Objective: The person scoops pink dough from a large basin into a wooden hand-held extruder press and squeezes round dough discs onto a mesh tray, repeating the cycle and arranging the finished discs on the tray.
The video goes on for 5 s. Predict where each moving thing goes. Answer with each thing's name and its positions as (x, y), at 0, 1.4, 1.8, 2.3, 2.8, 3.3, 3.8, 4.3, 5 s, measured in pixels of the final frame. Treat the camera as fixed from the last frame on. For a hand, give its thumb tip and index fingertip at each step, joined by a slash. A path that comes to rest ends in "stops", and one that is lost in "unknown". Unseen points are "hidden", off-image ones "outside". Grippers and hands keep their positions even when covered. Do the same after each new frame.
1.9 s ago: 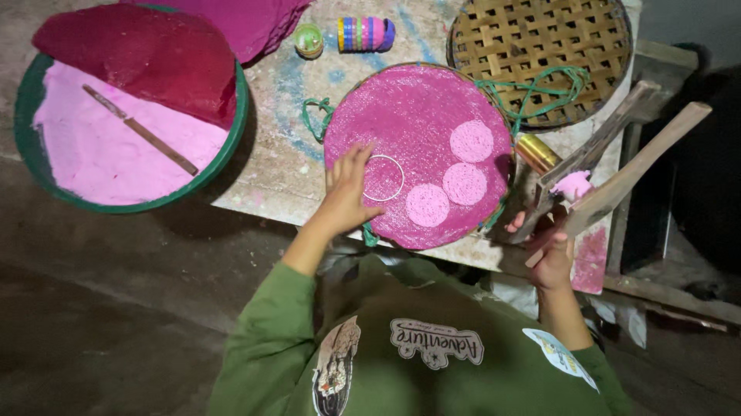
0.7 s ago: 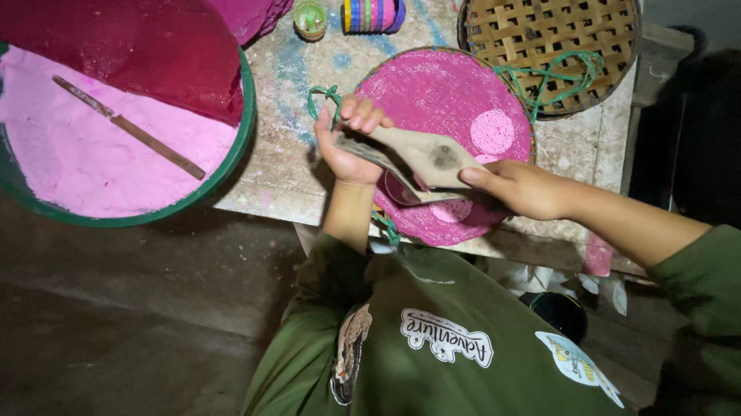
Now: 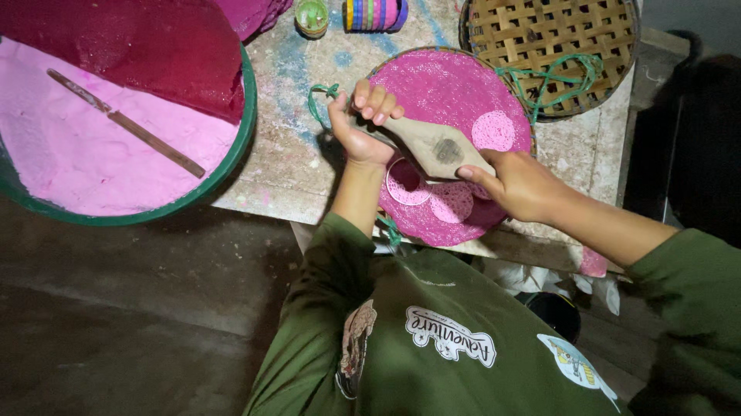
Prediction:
wooden extruder press: (433, 150) (465, 145) (552, 161) (586, 186) (600, 196) (596, 193) (589, 186) (508, 185) (474, 322)
white ring mold: (409, 181) (409, 181) (409, 181) (409, 180) (404, 182) (403, 179) (403, 177) (388, 110) (388, 110)
left hand: (342, 91)/(358, 105) (378, 173)/(381, 159) (380, 186)/(380, 176) (409, 178)/(408, 172) (422, 164)/(415, 161) (394, 175)/(400, 161) (403, 207)/(391, 146) (446, 189)/(475, 127) (446, 299)/(462, 277)
right hand: (463, 172)/(474, 172) (509, 194)/(482, 182) (572, 223)/(521, 207) (598, 243)/(543, 219) (608, 249)/(557, 223) (607, 243)/(555, 218) (600, 237)/(545, 213) (518, 239)/(524, 204) (589, 339)/(572, 298)

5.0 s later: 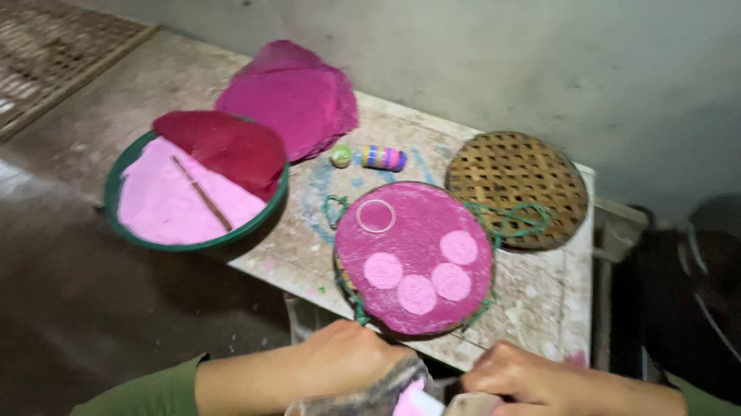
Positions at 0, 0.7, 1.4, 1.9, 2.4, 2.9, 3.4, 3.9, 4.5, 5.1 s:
wooden extruder press: (405, 396) (223, 196) (159, 188) (132, 189) (150, 197) (164, 178) (212, 189) (208, 182) (198, 174) (200, 178)
wooden spatula knife: (201, 193) (201, 193) (261, 185) (204, 166) (194, 196) (215, 182) (184, 174) (179, 166) (196, 154) (201, 157)
left hand: (386, 372)/(405, 355) (217, 226)/(230, 232) (182, 207)/(141, 153) (165, 196)/(159, 184) (186, 197)/(178, 185) (193, 188)/(158, 144) (223, 208)/(227, 186) (222, 202)/(209, 150) (206, 185)/(189, 131) (216, 187)/(199, 136)
right hand: (497, 415)/(504, 393) (255, 169)/(244, 135) (301, 207)/(302, 199) (239, 175)/(221, 165) (228, 217)/(206, 199) (264, 191)/(252, 184) (245, 187)/(233, 176) (237, 195)/(229, 177) (264, 191)/(257, 175) (278, 196)/(270, 177)

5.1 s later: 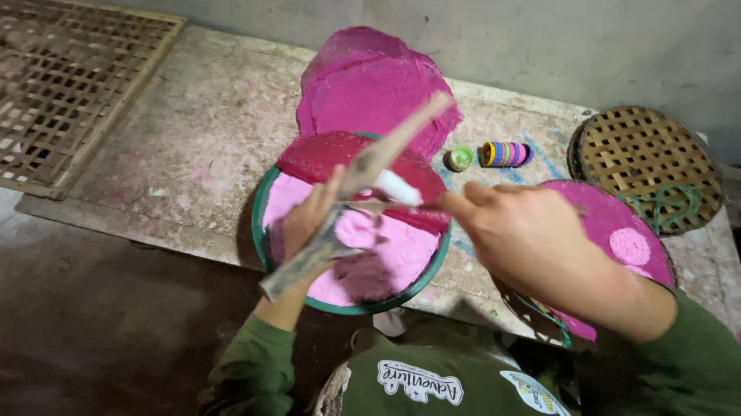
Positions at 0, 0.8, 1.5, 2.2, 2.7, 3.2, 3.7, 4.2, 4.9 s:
wooden extruder press: (347, 214) (328, 193) (252, 164) (473, 258) (667, 309) (689, 292) outside outside outside
white ring mold: (538, 225) (538, 225) (538, 225) (538, 225) (538, 225) (538, 225) (538, 225) (538, 225) (527, 276)
wooden spatula knife: (423, 208) (378, 227) (368, 253) stops
round bamboo tray with pink mesh: (596, 248) (596, 248) (596, 248) (596, 248) (596, 248) (596, 248) (545, 254) (573, 265) (597, 261)
left hand: (366, 221)/(339, 165) (342, 198)/(320, 179) (282, 183)/(272, 173) (446, 297)/(460, 282) (628, 315)/(623, 293) (688, 327)/(694, 300) (469, 220)/(461, 206) (485, 293)/(442, 262) (509, 302)/(511, 296)
right hand: (498, 235)/(476, 213) (385, 245)/(372, 219) (379, 236)/(371, 224) (566, 199)/(513, 151) outside outside/(712, 301) outside/(711, 316) (711, 332)/(696, 283) (738, 392)/(732, 348)

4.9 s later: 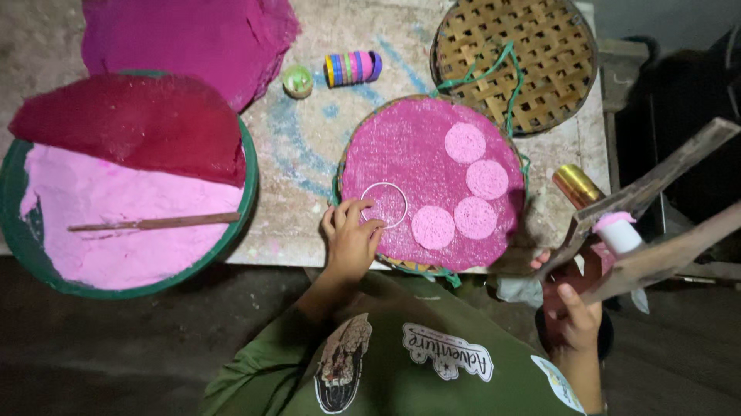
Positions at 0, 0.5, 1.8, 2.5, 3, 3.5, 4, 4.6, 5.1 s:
wooden extruder press: (619, 235) (496, 184) (407, 182) (400, 185) (391, 172) (519, 160) (606, 188) (495, 182) (435, 161)
white ring mold: (383, 206) (388, 213) (388, 213) (388, 213) (388, 213) (388, 212) (428, 176) (444, 188) (444, 188)
left hand: (380, 233)/(382, 226) (384, 201)/(378, 162) (325, 144)/(331, 146) (319, 145)/(325, 146) (307, 134)/(320, 134) (392, 242)/(383, 182) (426, 203)/(424, 140) (401, 124)/(451, 109) (342, 114)/(368, 129)
right hand: (564, 288)/(572, 245) (531, 243)/(489, 213) (447, 201)/(448, 198) (438, 202)/(445, 207) (429, 192)/(430, 182) (558, 219)/(513, 205) (625, 250)/(572, 231) (545, 208)/(520, 237) (473, 175)/(472, 186)

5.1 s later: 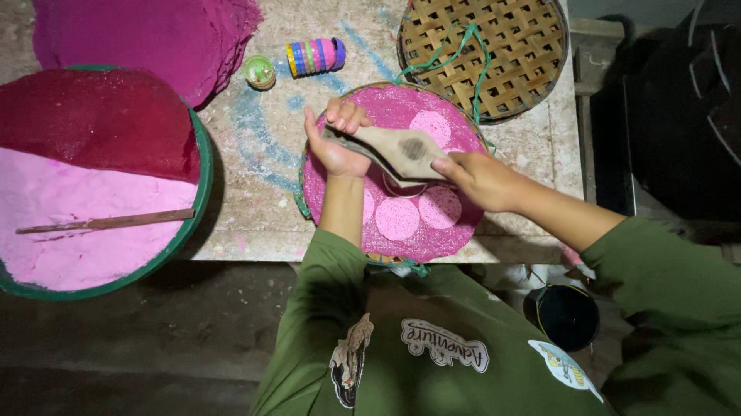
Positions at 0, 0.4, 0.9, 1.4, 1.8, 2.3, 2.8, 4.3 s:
wooden extruder press: (401, 150) (419, 148) (400, 153) (466, 115) (471, 334) (342, 266) (187, 221) (80, 195)
wooden spatula knife: (105, 222) (105, 222) (105, 222) (105, 222) (105, 222) (105, 222) (105, 222) (86, 219)
left hand: (304, 105)/(330, 120) (334, 99)/(352, 117) (314, 99)/(333, 118) (460, 182)/(458, 135) (472, 315)/(471, 301) (290, 282)/(305, 266) (212, 263)/(213, 257) (111, 215)/(111, 204)
right hand: (438, 163)/(442, 175) (455, 161)/(470, 167) (435, 169)/(444, 177) (517, 167)/(523, 137) (549, 354)/(545, 295) (465, 242)/(453, 214) (200, 203)/(160, 200) (83, 220)/(64, 207)

